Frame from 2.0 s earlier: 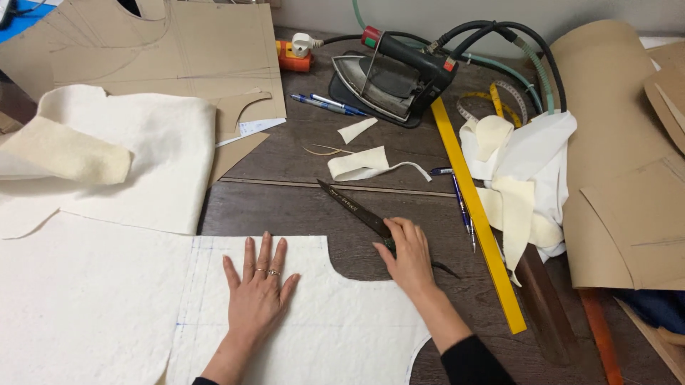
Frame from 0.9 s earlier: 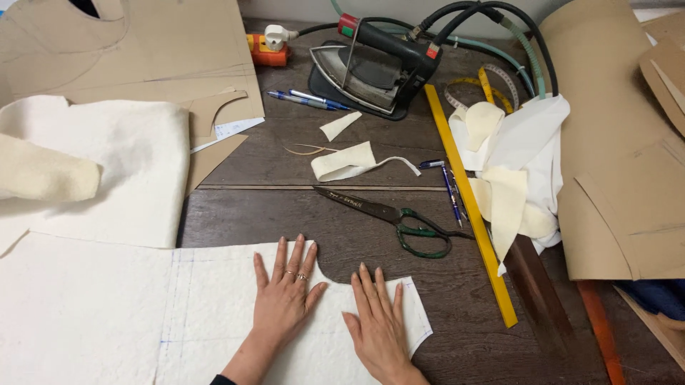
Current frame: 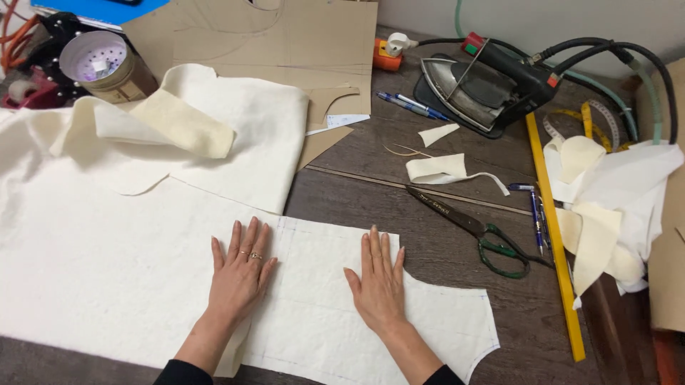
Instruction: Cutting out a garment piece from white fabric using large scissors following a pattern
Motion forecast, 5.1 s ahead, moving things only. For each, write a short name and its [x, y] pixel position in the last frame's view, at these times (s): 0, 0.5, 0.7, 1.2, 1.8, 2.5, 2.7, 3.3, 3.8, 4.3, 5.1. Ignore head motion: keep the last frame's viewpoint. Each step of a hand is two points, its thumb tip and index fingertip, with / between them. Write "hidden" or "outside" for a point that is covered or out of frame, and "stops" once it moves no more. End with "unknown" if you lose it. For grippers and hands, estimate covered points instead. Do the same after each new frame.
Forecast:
large green-handled scissors: [476, 229] [476, 229] [476, 229] [476, 229] [476, 229] [475, 228] [475, 229] [418, 270] [338, 348] outside outside
large white fabric sheet: [144, 225] [144, 225] [144, 225] [144, 225] [144, 225] [144, 225] [144, 225] [144, 225] [137, 203] [138, 202] [139, 197]
left hand: [276, 262]/[267, 226] [285, 264]/[281, 225] [283, 263]/[280, 224] [285, 263]/[282, 223] [287, 266]/[287, 227] [201, 320]/[192, 290] [203, 321]/[194, 289] [226, 323]/[226, 284] [210, 371]/[216, 341] [208, 355]/[219, 338] [197, 334]/[219, 325]
right hand: [345, 271]/[365, 236] [351, 267]/[373, 236] [341, 276]/[360, 244] [367, 307]/[388, 274] [497, 300]/[511, 276] [497, 260]/[486, 221] [488, 256]/[485, 222] [407, 281]/[408, 281] [334, 353]/[329, 360] outside outside

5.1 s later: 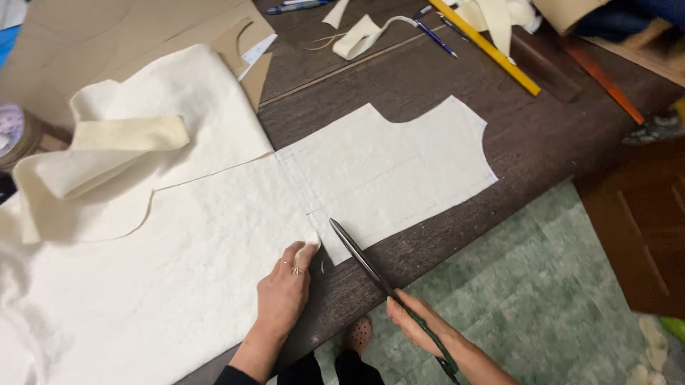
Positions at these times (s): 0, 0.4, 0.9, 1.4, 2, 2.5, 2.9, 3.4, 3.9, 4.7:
large green-handled scissors: [390, 293] [390, 295] [398, 295] [400, 294] [379, 300] [380, 323] [383, 324] [388, 334] [372, 319] [371, 313]
large white fabric sheet: [155, 230] [159, 219] [162, 207] [157, 197] [151, 217] [160, 212] [161, 209] [166, 205] stops
left hand: [301, 269]/[312, 247] [327, 268]/[317, 258] [331, 266]/[322, 266] [317, 122]/[316, 78] [307, 271]/[310, 244] [301, 270]/[306, 245] [303, 268]/[307, 243] [300, 273]/[308, 235] [297, 267]/[307, 257] [298, 265]/[306, 254]
right hand: [403, 317]/[392, 292] [387, 301]/[383, 293] [407, 318]/[402, 292] [404, 315]/[402, 295] [390, 343]/[379, 302] [396, 332]/[385, 330] [407, 350]/[395, 331] [404, 342]/[384, 349] [376, 377]/[373, 325] [389, 350]/[380, 316]

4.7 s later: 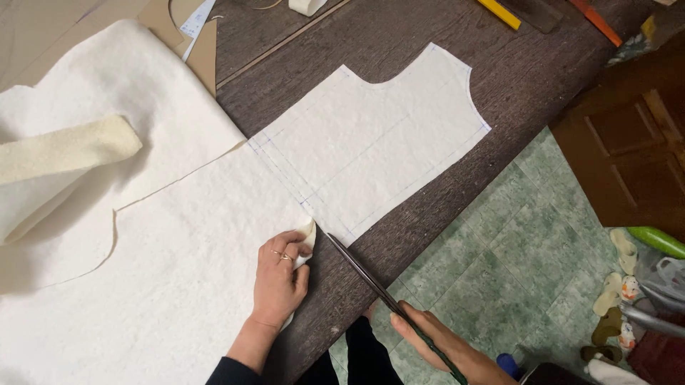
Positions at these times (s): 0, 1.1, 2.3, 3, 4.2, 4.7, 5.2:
large green-handled scissors: [393, 305] [381, 295] [382, 291] [378, 287] [352, 268] [352, 266] [332, 253]
large white fabric sheet: [134, 237] [111, 227] [117, 225] stops
left hand: [301, 267]/[308, 254] [307, 257]/[304, 250] [327, 250]/[300, 240] [301, 250]/[299, 248] [262, 200]/[265, 168] stops
right hand: [424, 345]/[400, 303] [404, 304]/[389, 300] [398, 305]/[378, 300] [399, 306]/[384, 288] [355, 277]/[360, 299] [352, 275]/[361, 269] [343, 325]/[338, 267]

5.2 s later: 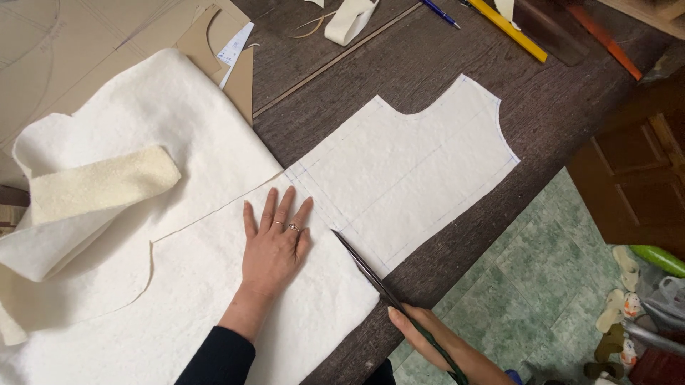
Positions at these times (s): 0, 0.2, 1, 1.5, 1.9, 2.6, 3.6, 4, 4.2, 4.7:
large green-handled scissors: [390, 298] [390, 297] [379, 286] [379, 284] [378, 285] [376, 284] [366, 272] [372, 274] [364, 267] [356, 259]
left hand: [306, 231]/[310, 199] [307, 230]/[311, 199] [305, 231]/[308, 199] [304, 230]/[308, 200] [304, 230]/[308, 199] [303, 229]/[289, 192] [301, 228]/[289, 193] [287, 221]/[284, 186] [282, 209]/[282, 178] [282, 210]/[280, 177]
right hand: [416, 382]/[389, 309] [426, 366]/[394, 306] [377, 290]/[384, 284] [375, 289]/[386, 284] [373, 289]/[385, 284] [376, 288]/[387, 283] [354, 275]/[375, 299] [368, 278]/[376, 273] [356, 273]/[350, 278] [346, 262]/[359, 285]

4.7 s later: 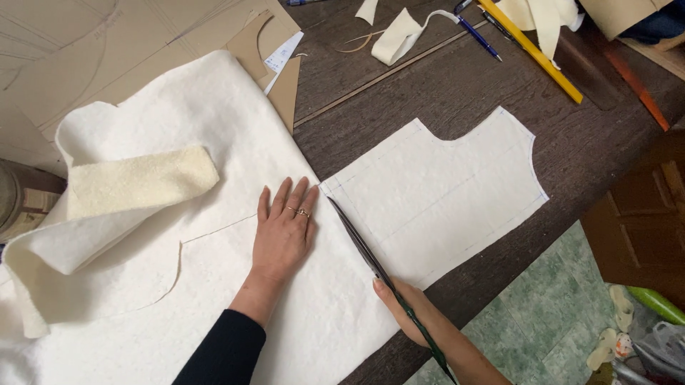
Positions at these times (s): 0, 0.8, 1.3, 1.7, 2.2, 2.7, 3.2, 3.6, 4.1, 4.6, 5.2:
large green-handled scissors: [384, 278] [378, 268] [377, 267] [377, 268] [375, 267] [377, 269] [383, 263] [386, 263] [428, 256] [492, 162] [493, 129]
large white fabric sheet: [196, 258] [196, 258] [196, 258] [196, 258] [196, 258] [194, 256] [197, 254] [199, 256] [198, 253] [166, 293] [166, 293]
left hand: [313, 219]/[315, 187] [313, 218]/[312, 187] [312, 220]/[311, 188] [312, 220]/[311, 188] [312, 219]/[311, 187] [306, 194]/[314, 169] [307, 189]/[309, 176] [309, 185]/[313, 172] [312, 190]/[311, 165] [363, 207]/[353, 177] [436, 217]/[419, 191]
right hand: [374, 281]/[384, 304] [367, 270]/[381, 292] [361, 266]/[377, 289] [362, 266]/[375, 286] [360, 265]/[379, 286] [362, 267]/[377, 290] [371, 267]/[386, 290] [376, 267]/[376, 284] [422, 264]/[431, 287] [476, 169]/[485, 176] [487, 145]/[500, 145]

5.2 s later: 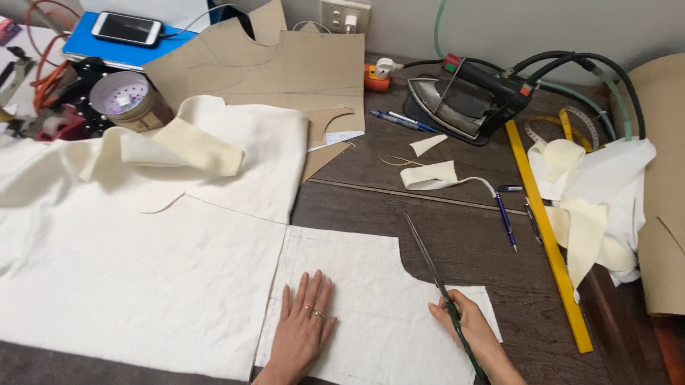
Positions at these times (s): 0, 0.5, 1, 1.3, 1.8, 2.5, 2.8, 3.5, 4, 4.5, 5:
large green-handled scissors: [443, 292] [495, 328] [531, 302] [515, 294] [521, 295] [517, 299] [516, 300] [515, 298] [515, 299] [518, 295] [495, 290]
left hand: [336, 317]/[330, 280] [323, 312]/[310, 272] [410, 329]/[416, 303] [483, 338]/[487, 317] [472, 323]/[472, 301] [452, 345]/[426, 306] [487, 335]/[464, 298] [456, 363]/[456, 339] [487, 346]/[486, 326] [485, 347]/[490, 321] [487, 345]/[491, 320]
right hand: [429, 300]/[441, 311] [477, 335]/[489, 347] [519, 314]/[531, 305] [511, 312]/[521, 300] [515, 313]/[525, 303] [508, 317]/[522, 303] [508, 319]/[520, 303] [508, 319]/[523, 305] [508, 320]/[522, 306] [507, 316]/[521, 302] [488, 309]/[504, 295]

